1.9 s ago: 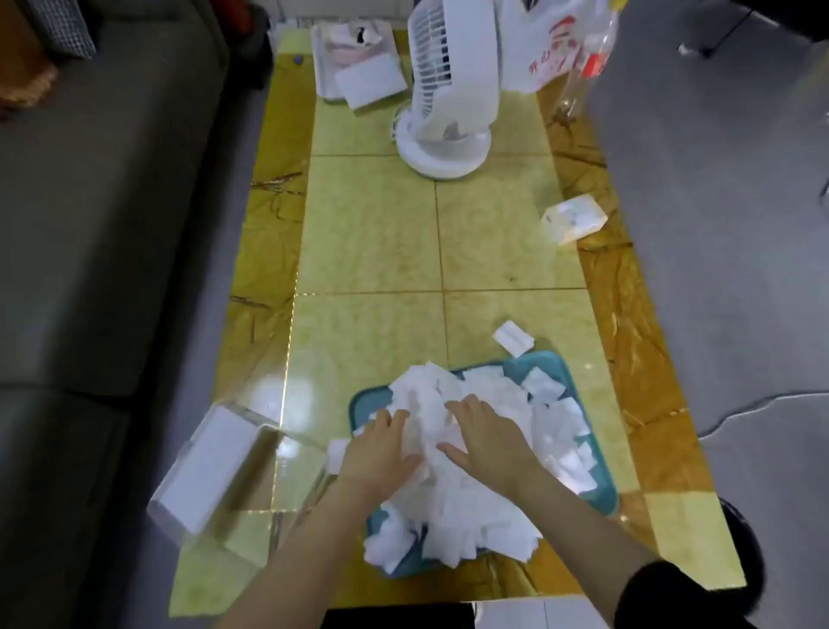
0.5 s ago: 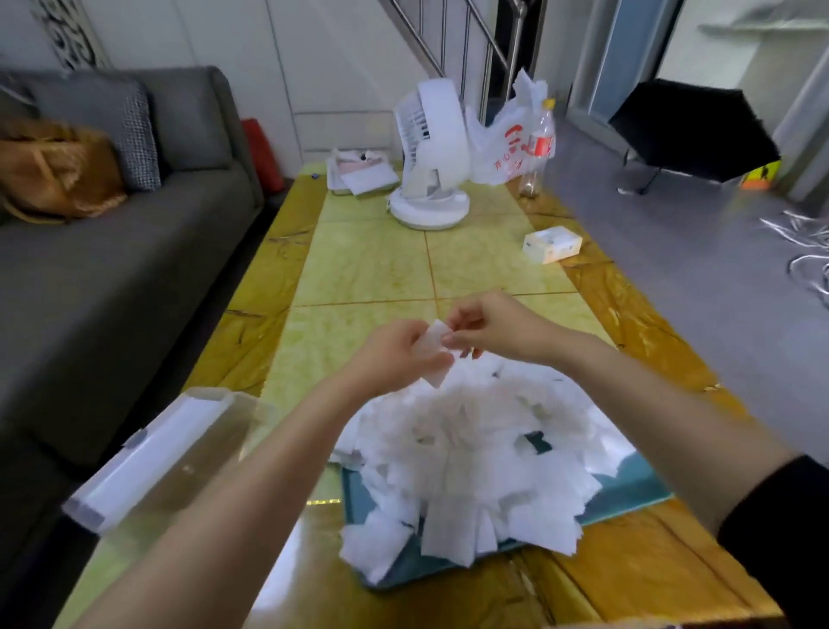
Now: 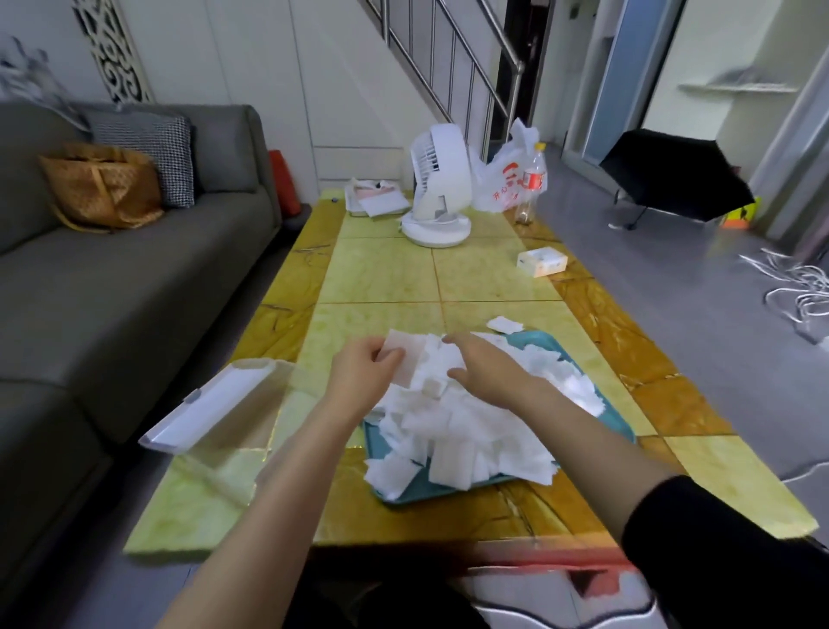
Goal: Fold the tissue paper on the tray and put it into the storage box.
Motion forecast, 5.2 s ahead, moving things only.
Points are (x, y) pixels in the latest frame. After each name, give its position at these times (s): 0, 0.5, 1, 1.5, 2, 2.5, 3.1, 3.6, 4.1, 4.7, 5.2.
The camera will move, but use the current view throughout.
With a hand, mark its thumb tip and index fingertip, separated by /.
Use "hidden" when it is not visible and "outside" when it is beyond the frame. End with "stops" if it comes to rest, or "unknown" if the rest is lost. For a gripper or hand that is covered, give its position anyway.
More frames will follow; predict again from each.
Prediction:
white tissue squares: (404, 355) (383, 363) (401, 367) (403, 365) (403, 373) (407, 379) (397, 365) (420, 364) (382, 373) (341, 393) (364, 390)
white tissue square: (391, 475) (391, 475) (391, 475) (391, 475) (391, 475) (391, 475) (391, 475) (391, 475) (391, 475) (392, 448) (393, 403)
left hand: (395, 349)/(388, 369) (374, 363)/(386, 376) (388, 343)/(401, 360) (391, 363)/(408, 372) (410, 370)/(424, 375) (408, 374)/(420, 372) (398, 380)/(409, 360) (425, 377)/(439, 370) (383, 366)/(374, 395) (341, 387)/(335, 400) (365, 382)/(375, 399)
right hand: (448, 367)/(445, 336) (459, 323)/(460, 329) (419, 372)/(406, 364) (444, 354)/(448, 354) (405, 371)/(417, 349) (417, 369)/(423, 350) (451, 349)/(446, 349) (428, 355)/(433, 354) (403, 421)/(397, 411) (383, 456)/(386, 449) (390, 390)/(385, 391)

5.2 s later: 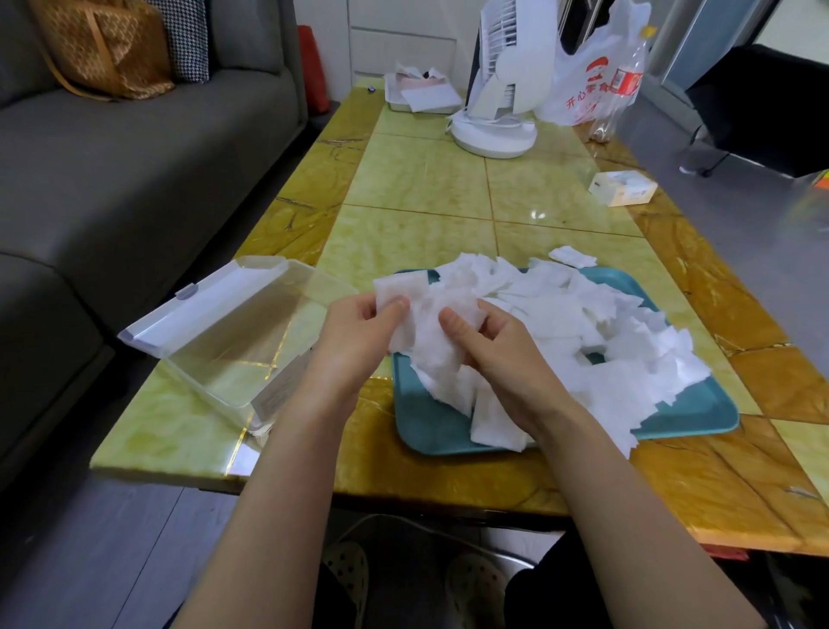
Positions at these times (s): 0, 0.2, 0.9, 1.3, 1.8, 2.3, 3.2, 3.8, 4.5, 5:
clear plastic storage box with hinged lid: (233, 340) (233, 340) (233, 340) (233, 340) (233, 340) (233, 340) (233, 340) (233, 340) (233, 340) (247, 326)
white tissue squares: (402, 309) (418, 319) (412, 313) (430, 324) (436, 325) (439, 333) (438, 330) (389, 337) (209, 358) (231, 355)
white tissue square: (440, 331) (444, 325) (441, 318) (443, 326) (443, 325) (451, 335) (441, 330) (388, 337) (204, 359) (226, 356)
left hand: (403, 298)/(415, 322) (430, 305)/(431, 328) (404, 275)/(402, 320) (415, 288)/(419, 324) (436, 299)/(433, 326) (428, 297)/(451, 314) (428, 287)/(440, 336) (365, 332)/(363, 333) (225, 376)/(202, 358) (228, 361)/(207, 334)
right hand: (440, 312)/(429, 313) (446, 305)/(433, 304) (466, 304)/(471, 304) (454, 318)/(454, 293) (452, 308)/(443, 308) (441, 313)/(443, 318) (439, 314)/(453, 311) (410, 335)/(405, 335) (215, 356)/(226, 366) (235, 339)/(224, 341)

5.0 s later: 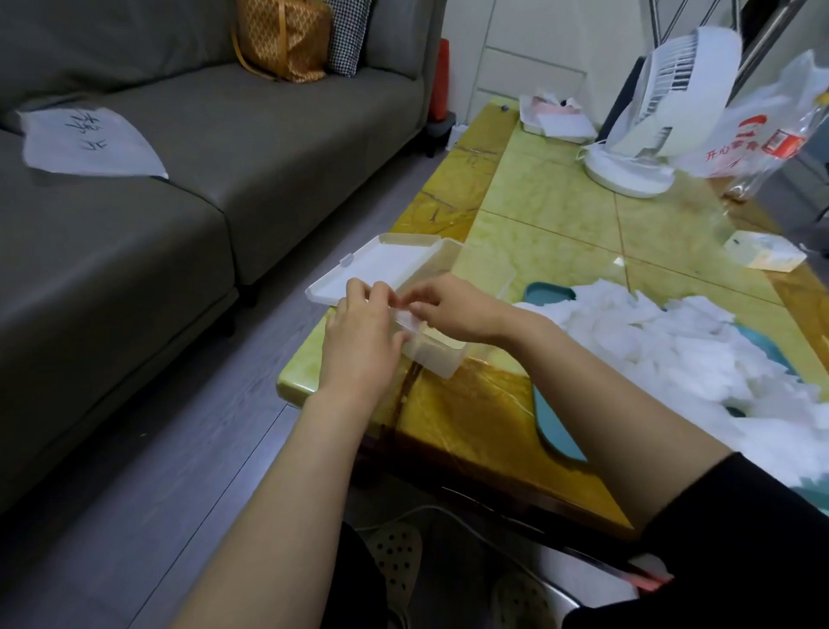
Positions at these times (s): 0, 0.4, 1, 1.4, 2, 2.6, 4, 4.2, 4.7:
white tissue squares: hidden hidden (586, 353) (605, 334) (633, 322) (626, 341) (652, 339) (652, 336) (640, 340)
left hand: (404, 324)/(391, 296) (496, 344)/(507, 328) (529, 340)/(536, 327) (562, 303)/(568, 304) (605, 311)/(614, 320) (614, 312)/(624, 323) (659, 317)/(657, 331) (637, 313)/(644, 329) (622, 298)/(635, 322)
right hand: (412, 306)/(395, 306) (582, 295)/(573, 281) (616, 355)/(605, 339) (645, 329)/(644, 359) (675, 319)/(693, 304) (627, 325)/(639, 313) (665, 314)/(676, 311) (680, 309)/(685, 313) (653, 325)/(675, 305)

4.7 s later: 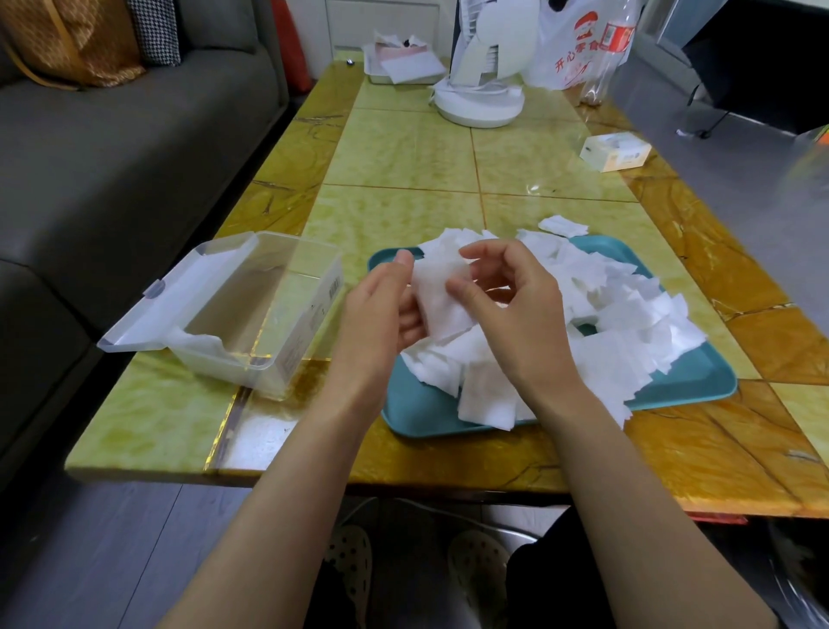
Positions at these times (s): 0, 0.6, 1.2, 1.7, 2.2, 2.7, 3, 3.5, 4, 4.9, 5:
white tissue squares: (440, 298) (424, 304) (425, 314) (433, 316) (401, 303) (405, 308) (408, 311) (397, 308) (395, 307) (441, 317) (439, 317)
left hand: (411, 258)/(433, 278) (390, 267)/(406, 291) (401, 266)/(408, 291) (443, 263)/(435, 279) (406, 296)/(404, 302) (409, 303)/(398, 317) (412, 306)/(399, 321) (397, 297)/(397, 310) (392, 297)/(391, 313) (433, 273)/(428, 318) (413, 262)/(436, 318)
right hand: (449, 278)/(458, 251) (438, 289)/(445, 284) (429, 296)/(436, 284) (437, 291)/(446, 285) (466, 378)/(471, 348) (482, 393)/(481, 362) (469, 386)/(460, 377) (503, 312)/(511, 311) (488, 302)/(495, 300) (457, 309)/(455, 301) (458, 309)/(455, 300)

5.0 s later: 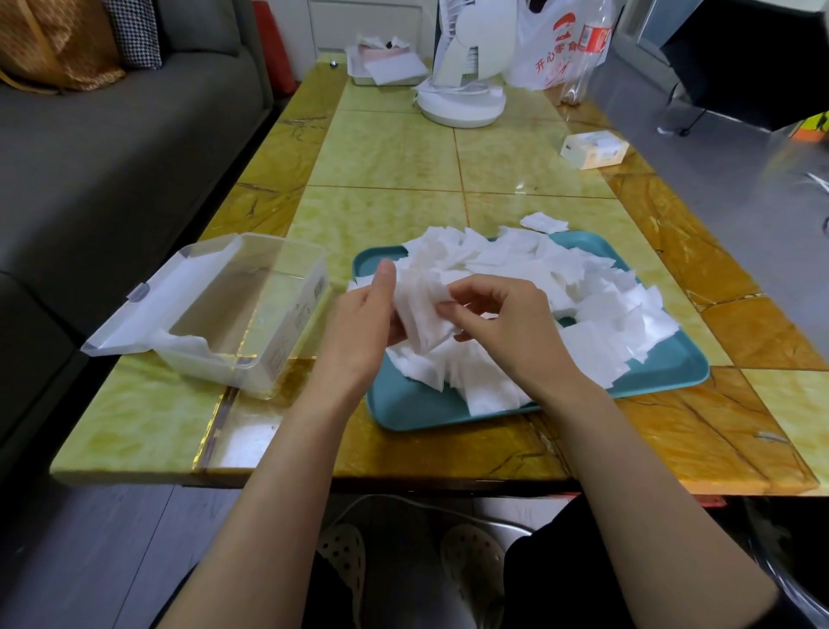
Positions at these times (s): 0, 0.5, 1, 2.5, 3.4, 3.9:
white tissue squares: (420, 311) (411, 311) (357, 294) hidden (198, 334) (198, 334)
left hand: (393, 259)/(419, 314) (407, 316)/(419, 314) (302, 300)/(313, 283) (210, 315)/(196, 271) (387, 305)/(380, 325) (373, 296)/(381, 301)
right hand: (440, 304)/(436, 296) (421, 299)/(420, 267) (384, 294)/(374, 288) (269, 296)/(236, 275) (410, 298)/(406, 288) (428, 291)/(424, 278)

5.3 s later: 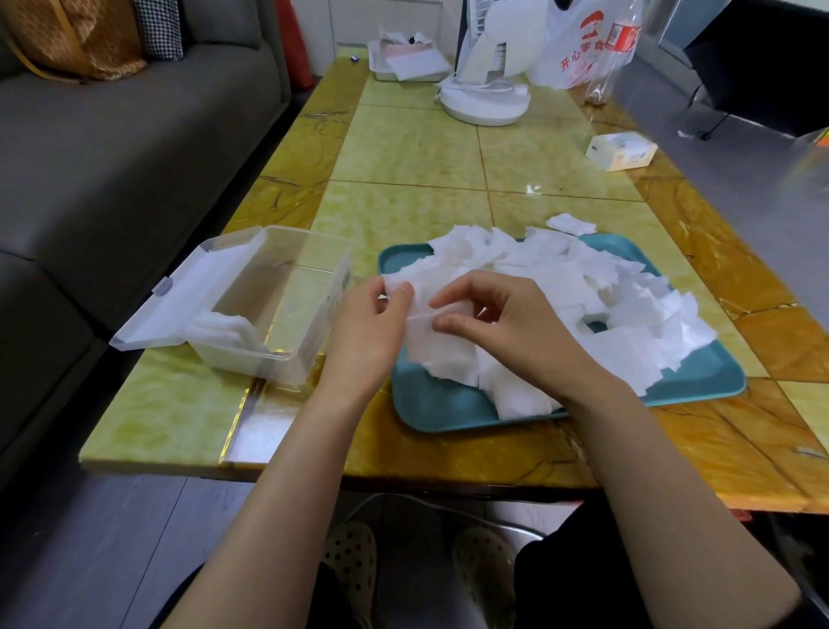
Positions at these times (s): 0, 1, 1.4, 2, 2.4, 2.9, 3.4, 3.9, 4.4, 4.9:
white tissue squares: (430, 318) (441, 330) (440, 291) (445, 319) (464, 282) (449, 288) (446, 311) (441, 293) (466, 280) (458, 277)
left hand: (407, 277)/(407, 300) (421, 285)/(412, 326) (401, 270)/(404, 308) (437, 287)/(453, 311) (467, 302)/(471, 287) (418, 279)/(438, 290) (437, 289)/(436, 317) (439, 272)/(427, 307) (471, 284)/(454, 306) (465, 279)/(449, 305)
right hand: (430, 319)/(430, 306) (437, 313)/(441, 309) (471, 274)/(468, 260) (441, 307)/(440, 301) (481, 267)/(469, 275) (471, 269)/(463, 273) (452, 293)/(448, 310) (497, 283)/(488, 281) (552, 292)/(542, 281) (531, 281)/(524, 274)

